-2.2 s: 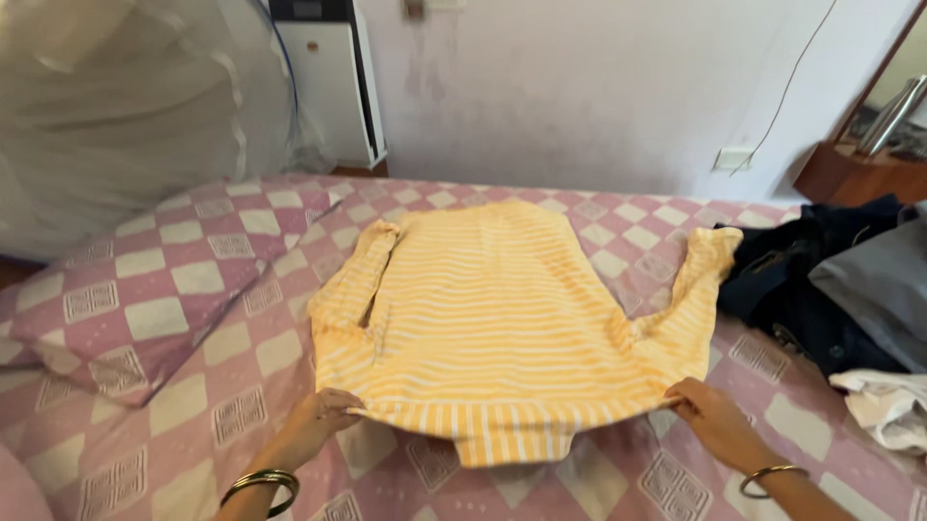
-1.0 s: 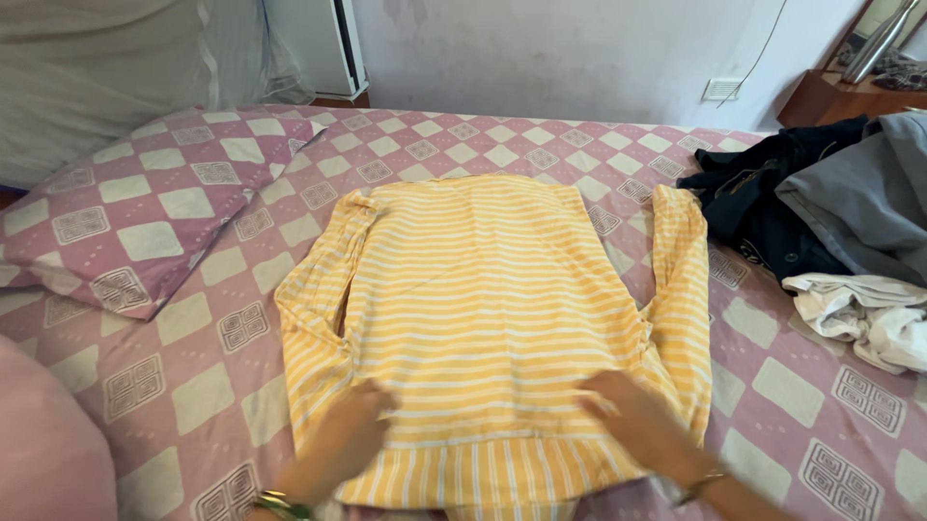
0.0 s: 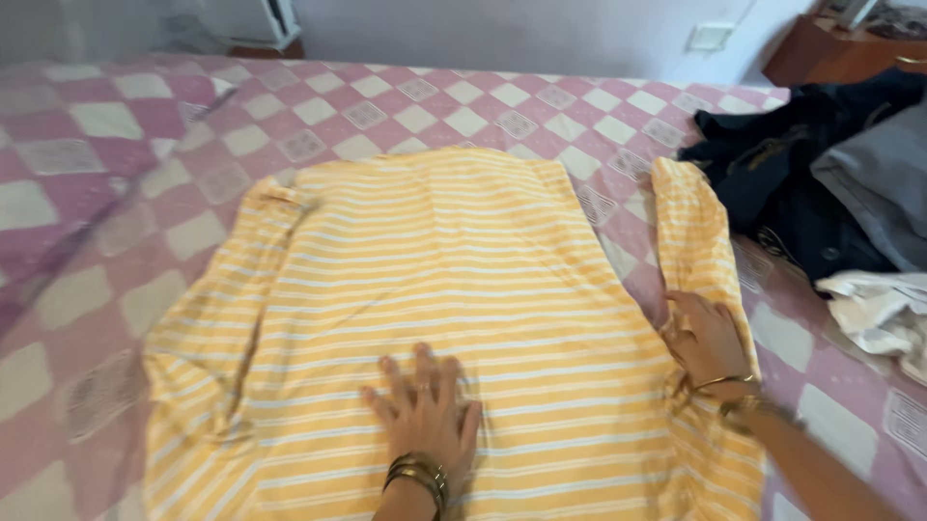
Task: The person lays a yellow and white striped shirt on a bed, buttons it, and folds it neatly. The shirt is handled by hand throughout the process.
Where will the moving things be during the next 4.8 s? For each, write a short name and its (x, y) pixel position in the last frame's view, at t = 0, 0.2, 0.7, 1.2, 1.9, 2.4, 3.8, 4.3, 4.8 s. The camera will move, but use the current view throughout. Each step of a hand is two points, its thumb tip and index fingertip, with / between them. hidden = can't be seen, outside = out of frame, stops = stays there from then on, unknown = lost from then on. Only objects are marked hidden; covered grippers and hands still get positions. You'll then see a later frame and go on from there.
yellow and white striped shirt: (456, 347) (434, 338) (454, 348) (454, 348) (454, 348) (454, 348) (457, 301) (453, 289) (453, 289)
left hand: (477, 390)/(449, 342) (625, 382)/(618, 334) (620, 403)/(620, 339) (306, 418)/(266, 368) (385, 324)/(380, 305) (370, 268)/(348, 235) (310, 193)/(302, 193) (441, 210)/(431, 182) (438, 199)/(424, 176)
right hand: (664, 316)/(655, 294) (673, 343)/(668, 336) (552, 366)/(560, 329) (541, 370)/(550, 323) (450, 344)/(447, 314) (538, 255)/(553, 221) (481, 204)/(494, 174) (481, 204)/(492, 176) (460, 199)/(449, 164)

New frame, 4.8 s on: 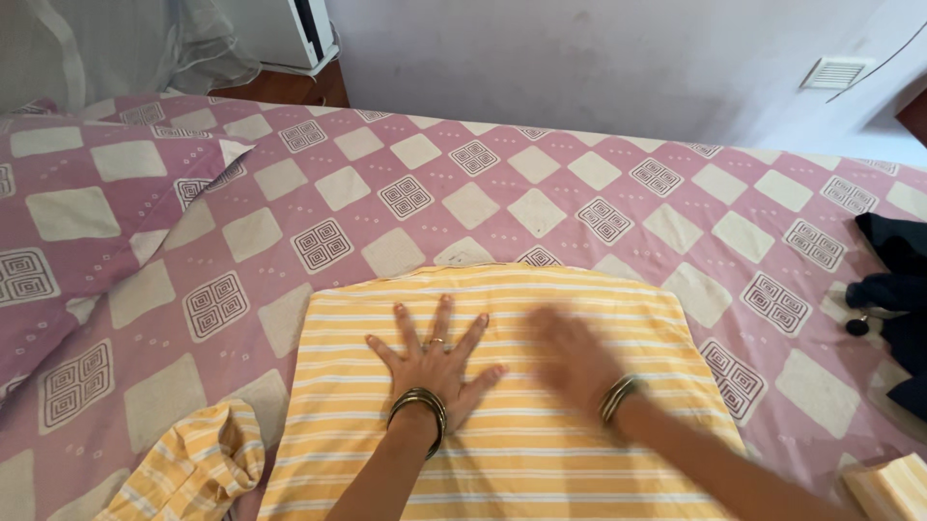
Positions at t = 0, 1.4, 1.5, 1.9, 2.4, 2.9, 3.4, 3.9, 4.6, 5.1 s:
yellow and white striped shirt: (500, 463) (500, 463) (500, 463) (500, 463) outside outside outside outside outside (437, 457)
left hand: (496, 374)/(477, 324) (393, 391)/(362, 333) (401, 382)/(369, 322) (396, 370)/(366, 319) outside outside/(648, 517) (422, 517)/(473, 495) (206, 519)/(300, 473) (380, 446)/(370, 421) (584, 298)/(567, 269)
right hand: (526, 372)/(515, 316) (607, 348)/(641, 302) (597, 363)/(622, 315) (605, 381)/(635, 336) outside outside (691, 455)/(684, 399) (509, 463)/(506, 383) (588, 399)/(586, 360) (599, 360)/(605, 340)

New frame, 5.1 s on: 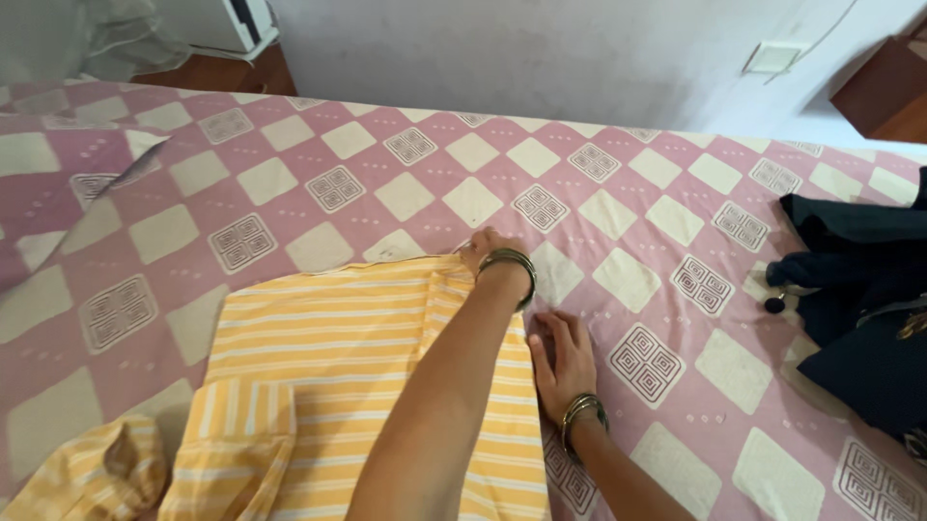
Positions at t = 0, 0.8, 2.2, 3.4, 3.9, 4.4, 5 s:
yellow and white striped shirt: (377, 441) (373, 468) outside outside outside outside outside
left hand: (525, 275)/(509, 248) (495, 431)/(473, 355) outside outside outside outside outside
right hand: (534, 335)/(541, 316) (532, 342)/(541, 312) outside outside outside outside outside

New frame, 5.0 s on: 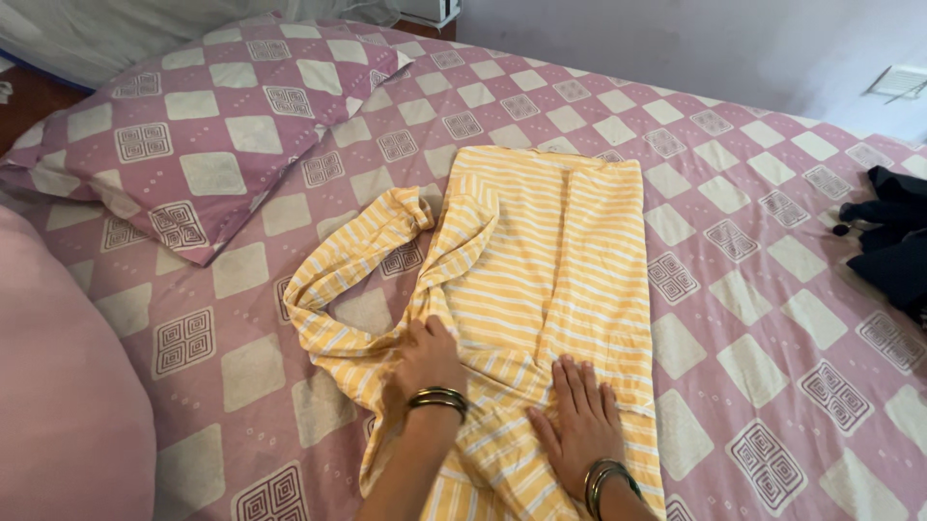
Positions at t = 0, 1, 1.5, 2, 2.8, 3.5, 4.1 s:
yellow and white striped shirt: (524, 340) (523, 336) (520, 331) (544, 311) (556, 302) (556, 322) (519, 329)
left hand: (442, 353)/(430, 332) (392, 218)/(408, 207) (303, 119)/(373, 137) (572, 67)/(590, 72) outside (622, 252)/(611, 240) (520, 307)/(522, 305)
right hand: (534, 411)/(562, 363) (535, 408)/(556, 358) (536, 392)/(551, 351) (689, 22)/outside outside outside (627, 256)/(644, 235)

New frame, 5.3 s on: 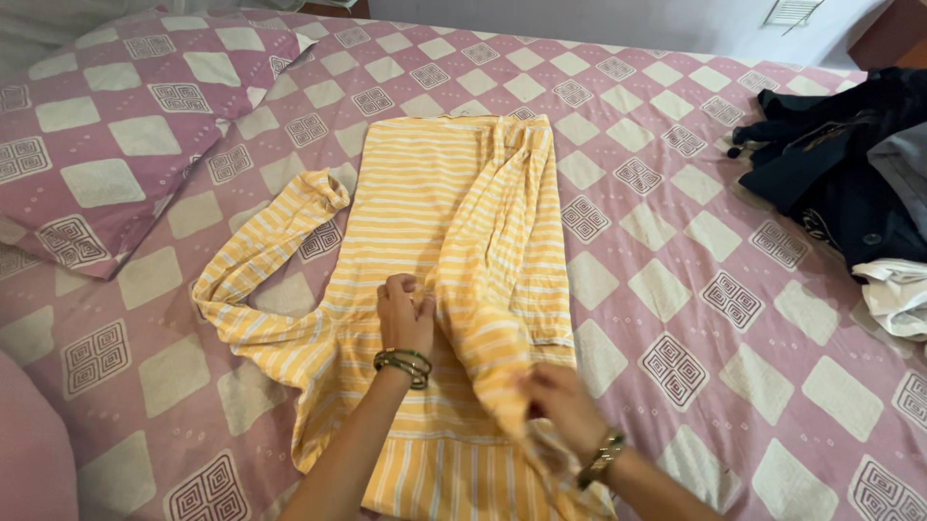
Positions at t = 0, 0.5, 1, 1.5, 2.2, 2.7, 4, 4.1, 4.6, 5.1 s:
yellow and white striped shirt: (449, 304) (449, 305) (449, 305) (449, 302) (449, 293) (451, 277) (448, 250) (445, 248) (447, 243) (447, 270)
left hand: (431, 292)/(414, 277) (513, 389)/(508, 356) (529, 442)/(499, 357) (526, 441)/(472, 347) (526, 443)/(503, 344) (522, 323)/(496, 320) (477, 253)/(470, 260) (483, 259)/(472, 254) (478, 263)/(480, 230) (486, 269)/(485, 239)
right hand: (517, 374)/(518, 392) (522, 425)/(535, 393) (539, 388)/(522, 387) (525, 287)/(540, 278) (567, 242)/(568, 236) (561, 235)/(562, 208) (565, 171)/(567, 158) (540, 164)/(539, 145) (520, 161)/(537, 122) (544, 281)/(555, 261)

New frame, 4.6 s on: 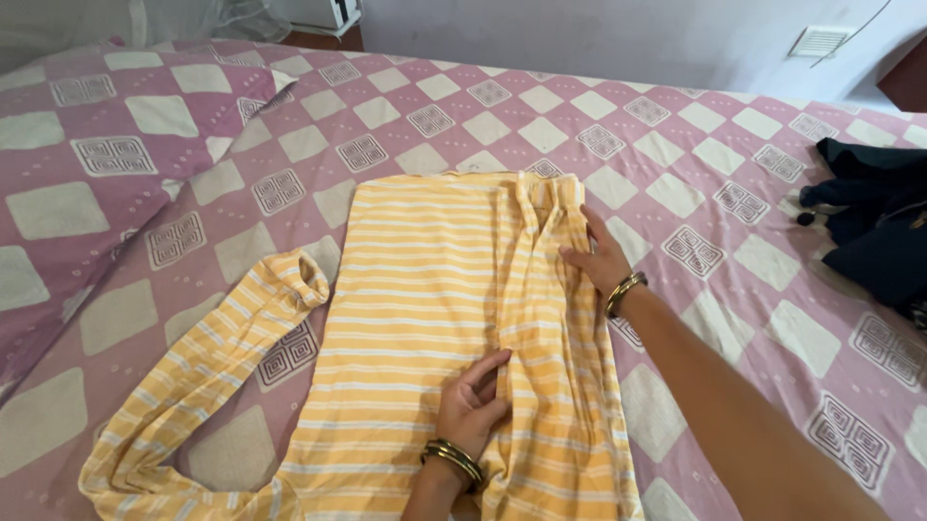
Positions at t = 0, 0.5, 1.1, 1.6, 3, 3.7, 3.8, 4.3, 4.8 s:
yellow and white striped shirt: (463, 376) (463, 429) (458, 492) outside (463, 419) (462, 355) (456, 331) stops
left hand: (506, 405)/(508, 353) (516, 410)/(515, 367) (465, 448)/(460, 462) outside (562, 437)/(573, 409) (603, 432)/(588, 329) (603, 428)/(592, 324) (585, 396)/(596, 331) (395, 363)/(382, 314)
right hand: (558, 250)/(579, 202) (598, 433)/(610, 399) outside outside (589, 301)/(601, 307) (568, 239)/(571, 209) (546, 240)/(559, 205) (494, 228)/(505, 194) (409, 385)/(387, 346)

